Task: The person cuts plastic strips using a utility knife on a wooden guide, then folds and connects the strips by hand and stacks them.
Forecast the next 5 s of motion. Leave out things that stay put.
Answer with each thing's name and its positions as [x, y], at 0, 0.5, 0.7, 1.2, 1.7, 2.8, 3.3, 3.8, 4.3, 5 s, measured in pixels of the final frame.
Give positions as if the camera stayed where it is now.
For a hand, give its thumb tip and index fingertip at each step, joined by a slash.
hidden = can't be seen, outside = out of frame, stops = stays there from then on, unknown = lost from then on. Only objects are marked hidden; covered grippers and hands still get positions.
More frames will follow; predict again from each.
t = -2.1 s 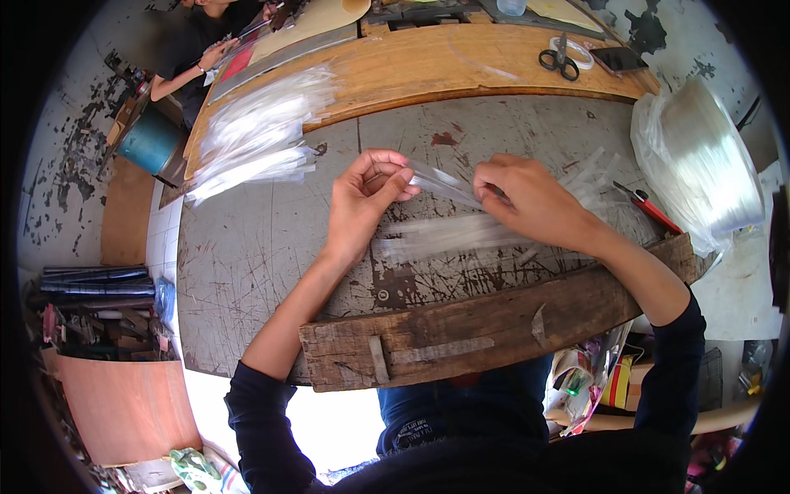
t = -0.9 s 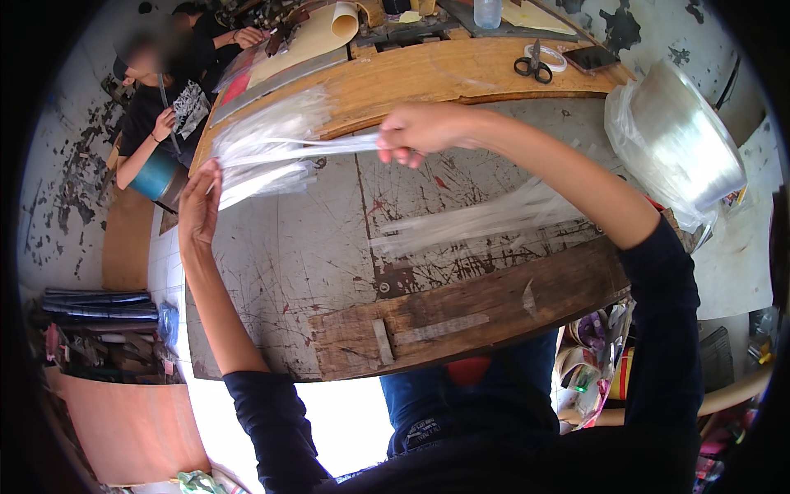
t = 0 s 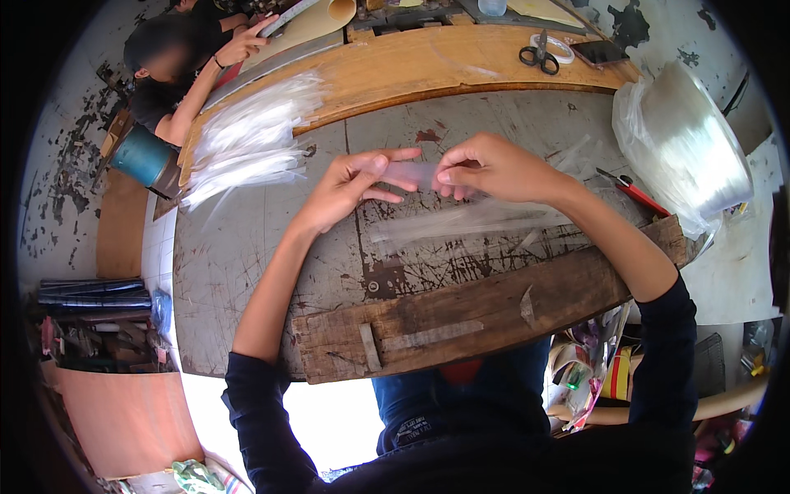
bunch of clear plastic strips: [430, 177] [436, 179] [434, 181] [432, 174] [433, 179] [431, 190] [425, 166] [358, 108] [293, 122] [298, 96]
left hand: [395, 169]/[416, 157] [387, 192]/[417, 163] [379, 187]/[415, 164] [399, 190]/[418, 165] [407, 190]/[416, 174] [408, 189]/[405, 174] [408, 164]/[412, 150] [252, 103]/[261, 97] [205, 130]/[214, 118] [242, 125]/[250, 111]
right hand: [444, 183]/[442, 189] [443, 170]/[443, 176] [441, 167]/[444, 175] [440, 163]/[440, 168] [440, 170]/[443, 172] [426, 177]/[431, 173] [422, 177]/[432, 178] [453, 136]/[464, 153] [365, 137]/[379, 153] [329, 98]/[341, 112]

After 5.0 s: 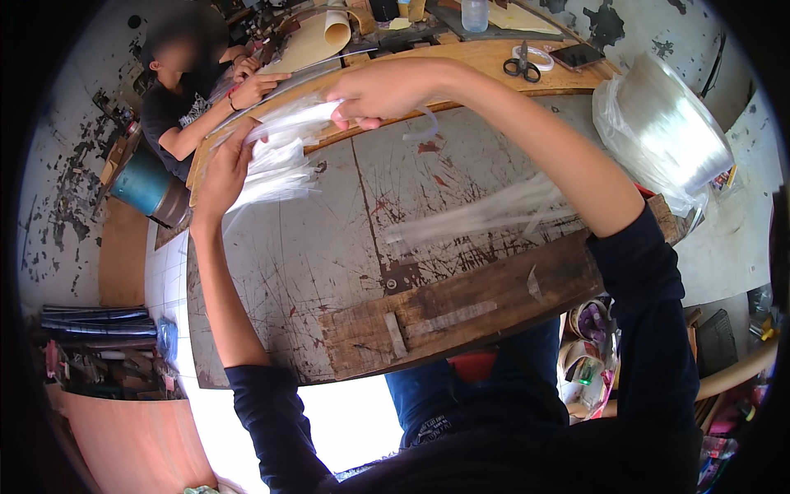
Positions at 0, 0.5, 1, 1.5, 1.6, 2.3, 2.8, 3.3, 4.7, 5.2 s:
bunch of clear plastic strips: hidden hidden [417, 236] [425, 235] [424, 234] [430, 204] [431, 202] [432, 185] [422, 181] [421, 190]
left hand: [254, 144]/[261, 130] [231, 188]/[232, 143] [406, 258]/[414, 220] [408, 240]/[410, 227] [408, 239]/[412, 225] [417, 206]/[417, 193] [423, 216]/[415, 203] [403, 226]/[404, 215] [373, 175]/[379, 166] [386, 185]/[385, 174]
right hand: [340, 115]/[350, 128] [519, 49]/[479, 39] [441, 256]/[429, 238] [450, 236]/[447, 228] [449, 233]/[448, 226] [443, 209]/[445, 208] [462, 212]/[452, 198] [462, 215]/[454, 205] [446, 194]/[454, 192] [440, 194]/[447, 201]

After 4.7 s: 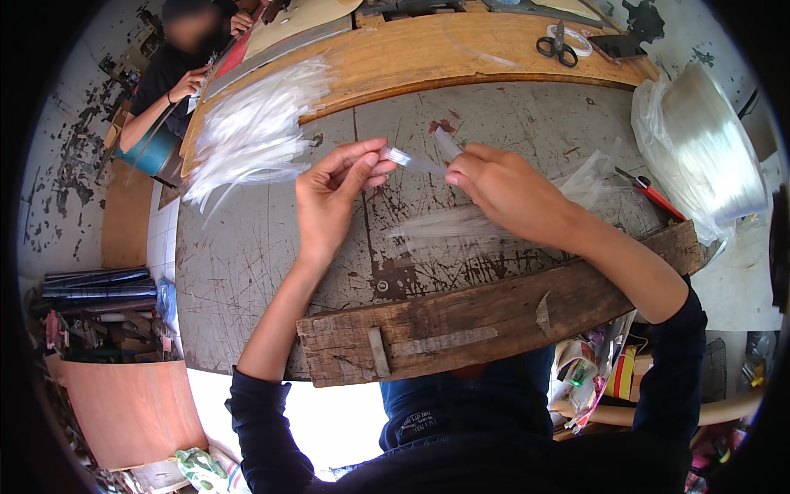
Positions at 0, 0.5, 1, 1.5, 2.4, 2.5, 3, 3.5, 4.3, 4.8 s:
bunch of clear plastic strips: [430, 167] [428, 178] [433, 189] [431, 197] [447, 171] [447, 169] [439, 183] [446, 158] [596, 98] [482, 184]
left hand: [373, 156]/[381, 145] [387, 169]/[387, 155] [396, 178]/[395, 168] [406, 191]/[403, 176] [418, 214]/[419, 200] [418, 209]/[419, 193] [415, 196]/[419, 180] [437, 222]/[430, 203] [436, 222]/[440, 187] [421, 205]/[434, 177]
right hand: [456, 185]/[466, 183] [449, 185]/[456, 192] [446, 194]/[442, 203] [441, 211]/[429, 184] [463, 208]/[461, 200] [460, 214]/[461, 202] [445, 211]/[453, 202] [436, 193]/[437, 194] [638, 22]/[616, 16] [473, 203]/[474, 181]

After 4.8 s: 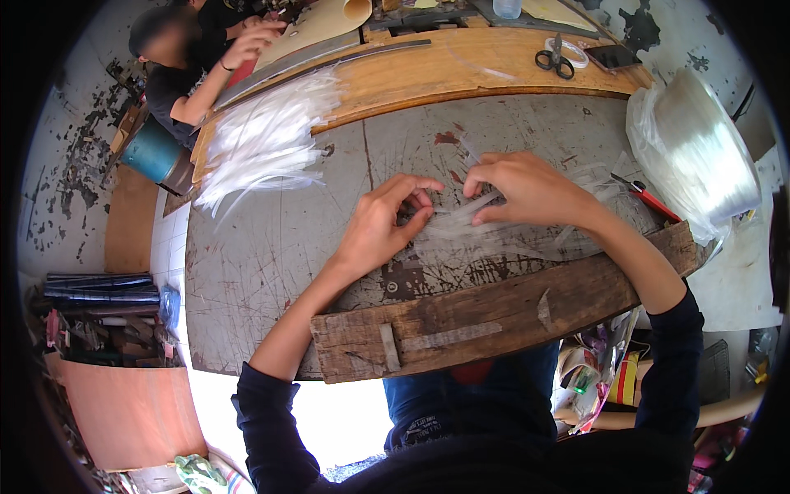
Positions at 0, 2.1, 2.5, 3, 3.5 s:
bunch of clear plastic strips: [484, 191] [452, 195] [450, 196] [449, 197] [438, 195]
left hand: [426, 212]/[438, 186] [404, 237]/[419, 187] [406, 230]/[416, 187] [409, 215]/[422, 190] [402, 197]/[410, 188]

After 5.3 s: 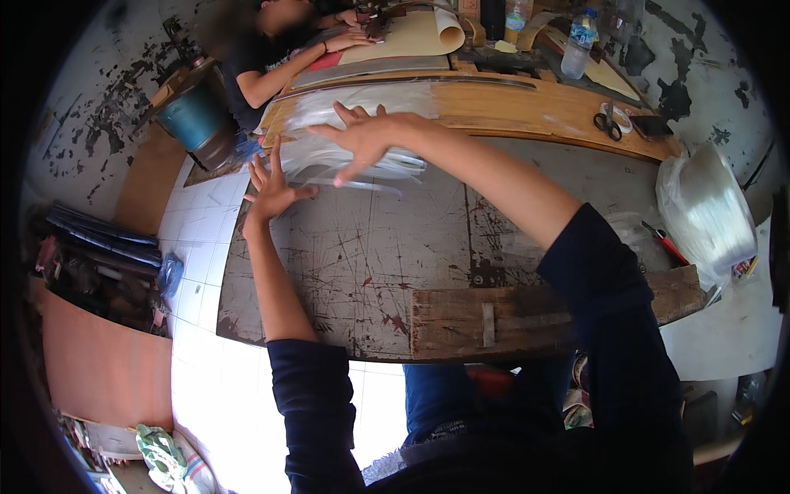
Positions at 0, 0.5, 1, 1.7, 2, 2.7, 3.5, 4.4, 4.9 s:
bunch of clear plastic strips: hidden hidden [525, 217] [521, 205] [521, 208] [521, 200] [529, 217] [525, 214] [519, 209]
left hand: [308, 184]/[273, 138] [337, 158]/[332, 98] [506, 238]/[523, 197] [499, 213]/[503, 204] [501, 206]/[503, 198] [493, 193]/[498, 184] [487, 242]/[490, 224] [488, 220]/[493, 199] [499, 205]/[498, 196]
right hand: [342, 164]/[312, 133] [530, 255]/[497, 203] [544, 229]/[539, 220] [545, 202]/[537, 202] [546, 206]/[537, 207] [542, 210]/[529, 200] [539, 210]/[534, 205] stops

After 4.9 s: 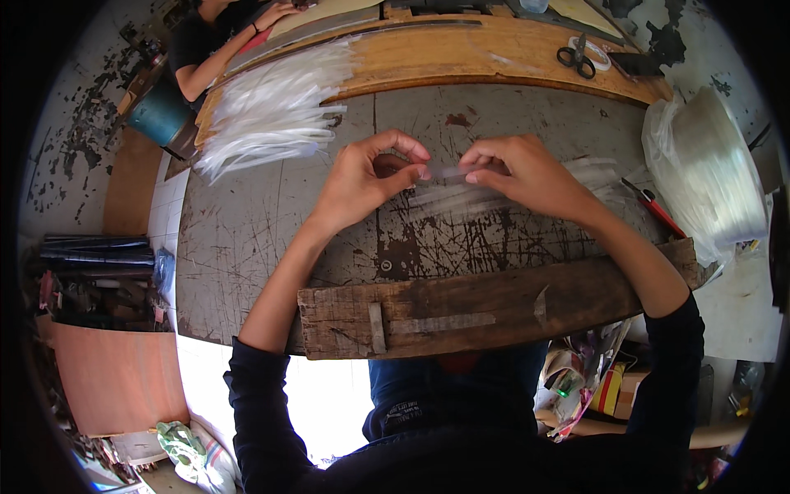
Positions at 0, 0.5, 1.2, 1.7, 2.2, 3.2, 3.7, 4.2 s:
bunch of clear plastic strips: [449, 172] [458, 171] [459, 180] [457, 176] [456, 168] [454, 169] [450, 179] [466, 150]
left hand: [421, 170]/[422, 159] [428, 174]/[425, 147] [430, 186]/[434, 163] [433, 188]/[438, 164] [436, 174]/[444, 150] [428, 176]/[432, 162] [433, 166]/[440, 160] [432, 189]/[432, 171]
right hand: [472, 177]/[472, 169] [485, 177]/[481, 171] [476, 184]/[463, 171] [474, 182]/[464, 168] [471, 171]/[470, 168] [472, 174]/[472, 168] [458, 184]/[453, 175] [474, 156]/[469, 152]

